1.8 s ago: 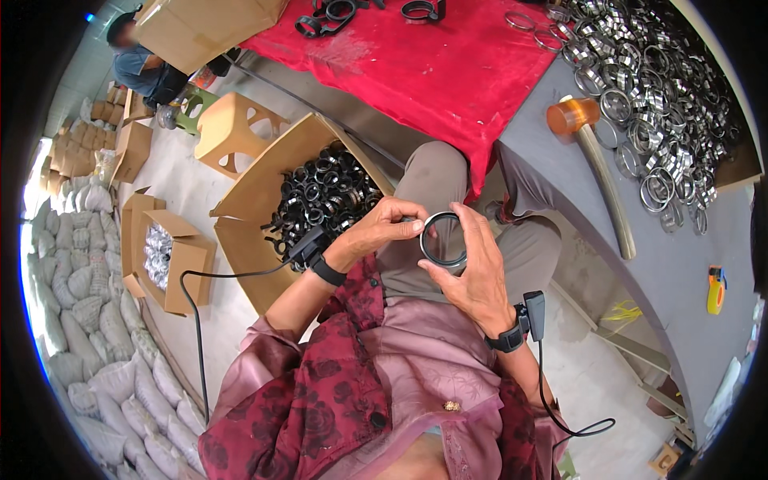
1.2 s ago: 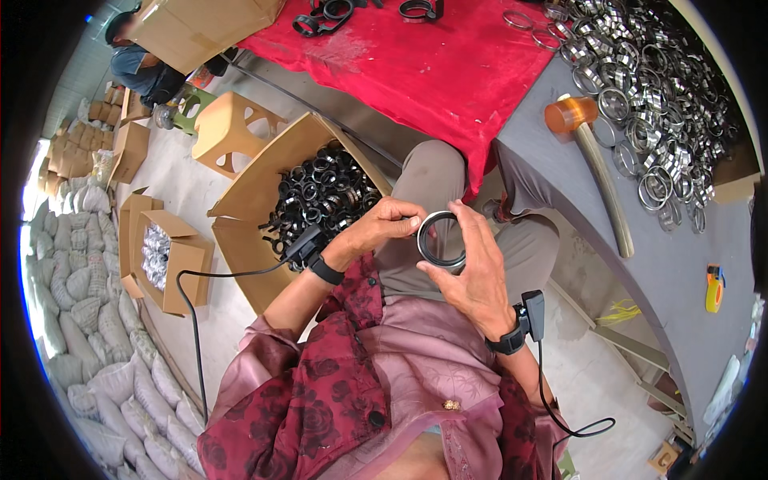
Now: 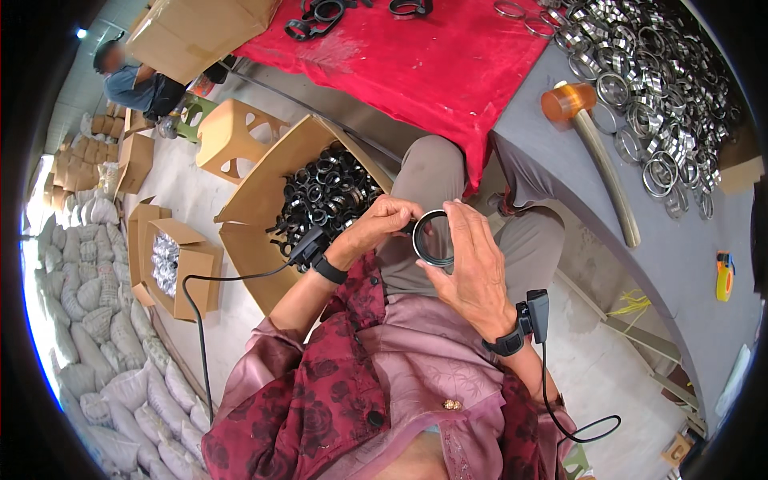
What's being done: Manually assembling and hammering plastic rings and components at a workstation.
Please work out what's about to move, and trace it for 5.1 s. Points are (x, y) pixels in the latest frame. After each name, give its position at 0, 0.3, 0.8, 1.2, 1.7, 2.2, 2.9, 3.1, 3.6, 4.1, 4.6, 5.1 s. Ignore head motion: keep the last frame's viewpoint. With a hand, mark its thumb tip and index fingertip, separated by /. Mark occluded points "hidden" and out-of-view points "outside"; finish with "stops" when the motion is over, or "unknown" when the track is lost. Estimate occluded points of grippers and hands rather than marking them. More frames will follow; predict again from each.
black plastic ring holder with metal band: (436, 238) (435, 236) (437, 236) (444, 231) (443, 228) (445, 228) (471, 110) (475, 111) stops
orange-headed mallet: (590, 138) (590, 138) (590, 138) (590, 138) (590, 138) (590, 138) (587, 136) (584, 139) (520, 118) (478, 97) (466, 80) (506, 66)
left hand: (406, 209)/(426, 229) (416, 221)/(424, 231) (422, 224)/(421, 234) (422, 221)/(422, 230) (423, 222)/(416, 230) (421, 220)/(418, 233) (452, 129)/(447, 125) (460, 135)/(452, 131) (460, 147)/(456, 136) stops
right hand: (430, 264)/(450, 202) (431, 263)/(450, 202) (433, 262)/(451, 201) (428, 263)/(451, 195) (463, 234)/(459, 219) (465, 229)/(456, 217) (597, 183)/(612, 153) (605, 187)/(613, 155) (558, 218)/(568, 141) (537, 191)/(519, 121) (538, 165)/(509, 85) (560, 165)/(549, 85)

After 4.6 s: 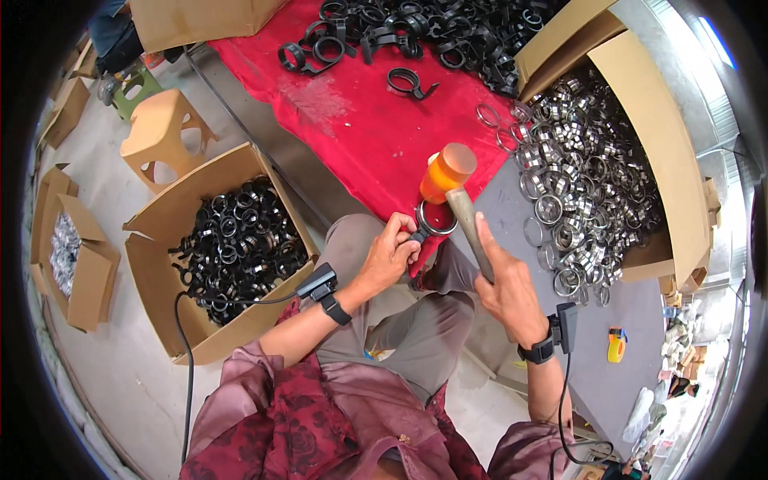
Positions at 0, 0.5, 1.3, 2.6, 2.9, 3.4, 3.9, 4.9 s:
black plastic ring holder with metal band: (436, 216) (436, 215) (434, 213) (439, 217) (440, 217) (437, 216) (415, 209) hidden
orange-headed mallet: (461, 206) (497, 204) (514, 241) (495, 260) (506, 258) (484, 205) (505, 227) (511, 250)
left hand: (413, 243)/(412, 231) (412, 243)/(411, 232) (414, 243)/(412, 232) (417, 244)/(411, 237) (417, 244)/(412, 236) (415, 244)/(410, 237) (390, 241)/(383, 229) (468, 131)/(474, 126)
right hand: (485, 278)/(487, 213) (504, 282)/(517, 220) (496, 312)/(527, 264) (486, 322)/(516, 282) (497, 315)/(543, 288) (508, 274)/(516, 218) (500, 294)/(519, 246) (512, 295)/(530, 266)

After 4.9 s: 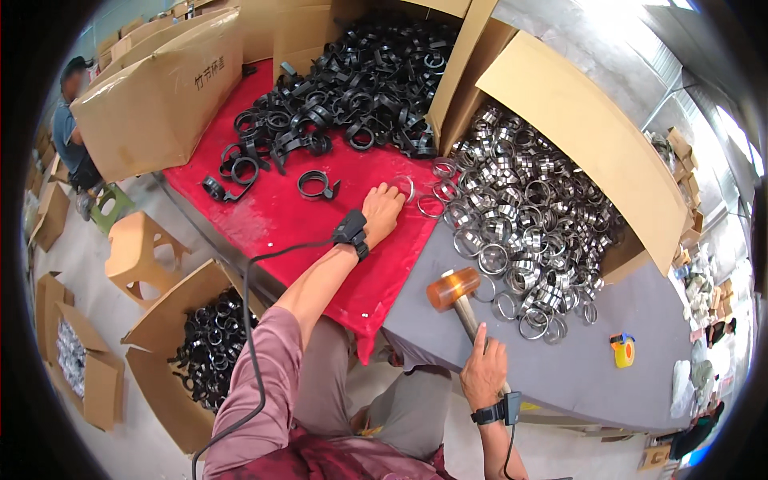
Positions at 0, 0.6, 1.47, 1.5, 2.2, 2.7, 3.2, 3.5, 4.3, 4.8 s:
shiny metal ring: (402, 188) (427, 361) (403, 398) (400, 394) (418, 373) (416, 384) (416, 396) (423, 394) (370, 426) (369, 420)
black plastic ring holder: (314, 185) (314, 185) (314, 185) (314, 185) (319, 181) (346, 260) (349, 267) (355, 291) (357, 388) (359, 394)
shiny metal ring: hidden hidden hidden hidden hidden (348, 262) (351, 269) (356, 292) hidden hidden
left hand: (395, 208)/(399, 201) (386, 365)/(407, 356) (373, 372)/(378, 366) (373, 373)/(378, 367) (344, 212)/(333, 201) (301, 229)/(309, 236) (312, 246)/(315, 230) (328, 283)/(332, 278) (328, 382)/(334, 364) (328, 387)/(335, 367)
right hand: (477, 354)/(486, 323) (419, 376)/(433, 315) (382, 393)/(416, 359) (383, 394)/(416, 358) (401, 384)/(434, 348) (396, 391)/(427, 357) (397, 400)/(427, 366) (396, 399)/(433, 356) (346, 420)/(383, 383) (339, 414)/(382, 383)

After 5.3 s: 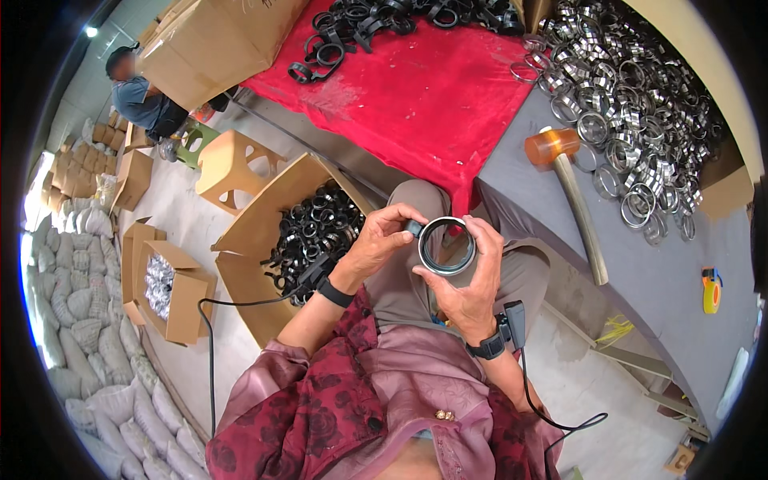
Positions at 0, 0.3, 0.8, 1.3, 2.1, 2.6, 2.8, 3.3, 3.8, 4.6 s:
left hand: (413, 239)/(422, 220) (412, 239)/(422, 223) (411, 238)/(421, 222) (407, 234)/(420, 222) (416, 231)/(416, 224) (418, 230)/(416, 226) (418, 230)/(416, 226) (422, 230)/(416, 225) (423, 233)/(415, 225) (429, 234)/(421, 228)

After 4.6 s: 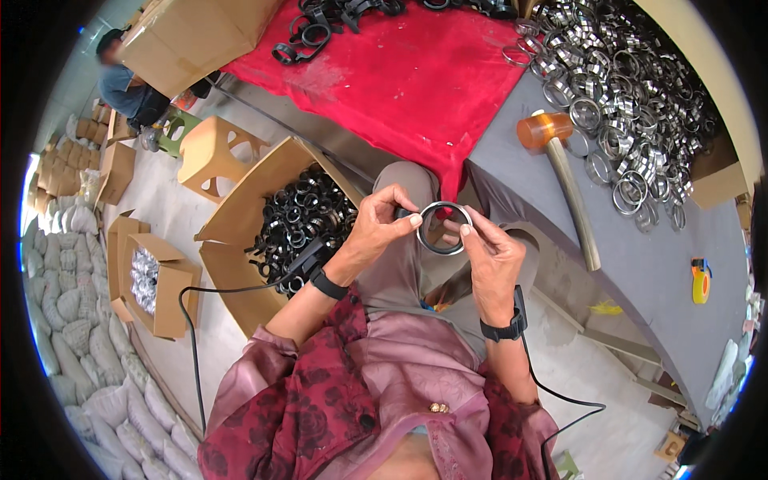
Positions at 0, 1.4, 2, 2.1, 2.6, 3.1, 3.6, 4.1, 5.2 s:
shiny metal ring: (444, 228) (451, 205) (442, 208) (442, 208) (489, 191) (505, 172) (525, 166) (516, 165) (516, 165)
black plastic ring holder: (443, 228) (450, 210) (442, 213) (442, 213) (416, 203) (403, 186) (410, 180) (437, 204) (431, 239)
shiny metal ring: hidden hidden hidden hidden (418, 203) (406, 189) (414, 183) (442, 208) (434, 246)
left hand: (418, 218)/(410, 212) (425, 206)/(424, 208) (418, 207)/(425, 204) (416, 211)/(425, 204) (400, 222)/(401, 191) (375, 194)/(402, 194) (381, 188)/(408, 188) (430, 240)/(418, 208) (425, 271)/(407, 249)
right hand: (466, 225)/(464, 205) (459, 215)/(453, 201) (427, 238)/(461, 183) (427, 232)/(460, 183) (472, 203)/(502, 172) (484, 184)/(524, 159) (508, 176)/(549, 152) (463, 205)/(465, 190) (459, 241)/(458, 230)

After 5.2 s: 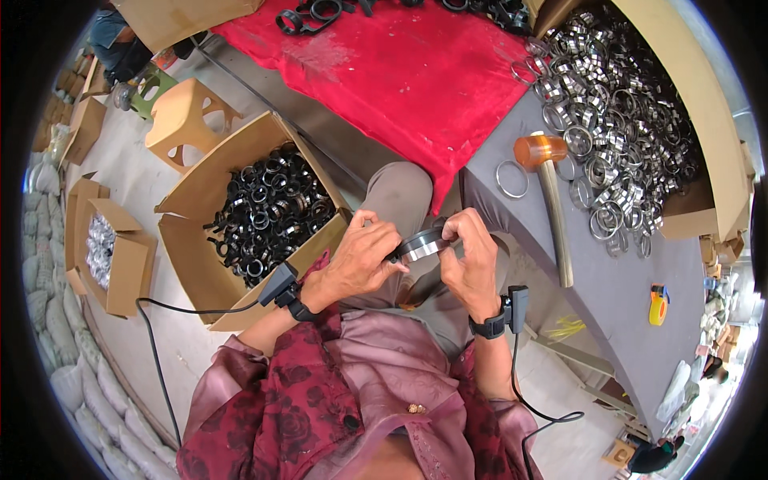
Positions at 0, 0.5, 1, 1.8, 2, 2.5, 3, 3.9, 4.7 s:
black plastic ring holder: (421, 241) (423, 240) (422, 246) (405, 251) (400, 252) (410, 220) (403, 252) (396, 263) (403, 259)
shiny metal ring: (424, 248) (425, 249) (423, 244) (406, 252) (405, 258) (413, 252) (406, 254) (399, 263) (405, 259)
left hand: (410, 272)/(394, 248) (411, 269)/(398, 254) (401, 257)/(408, 254) (392, 273)/(411, 238) (388, 272)/(406, 242) (384, 255)/(398, 224) (388, 256)/(389, 254) (375, 273)/(397, 246) (381, 270)/(399, 243)
right hand: (448, 246)/(452, 236) (443, 248)/(451, 233) (417, 273)/(435, 216) (416, 275)/(428, 226) (416, 271)/(421, 232) (406, 273)/(435, 229) (400, 286)/(416, 222) (378, 282)/(419, 232) (377, 280)/(426, 231)

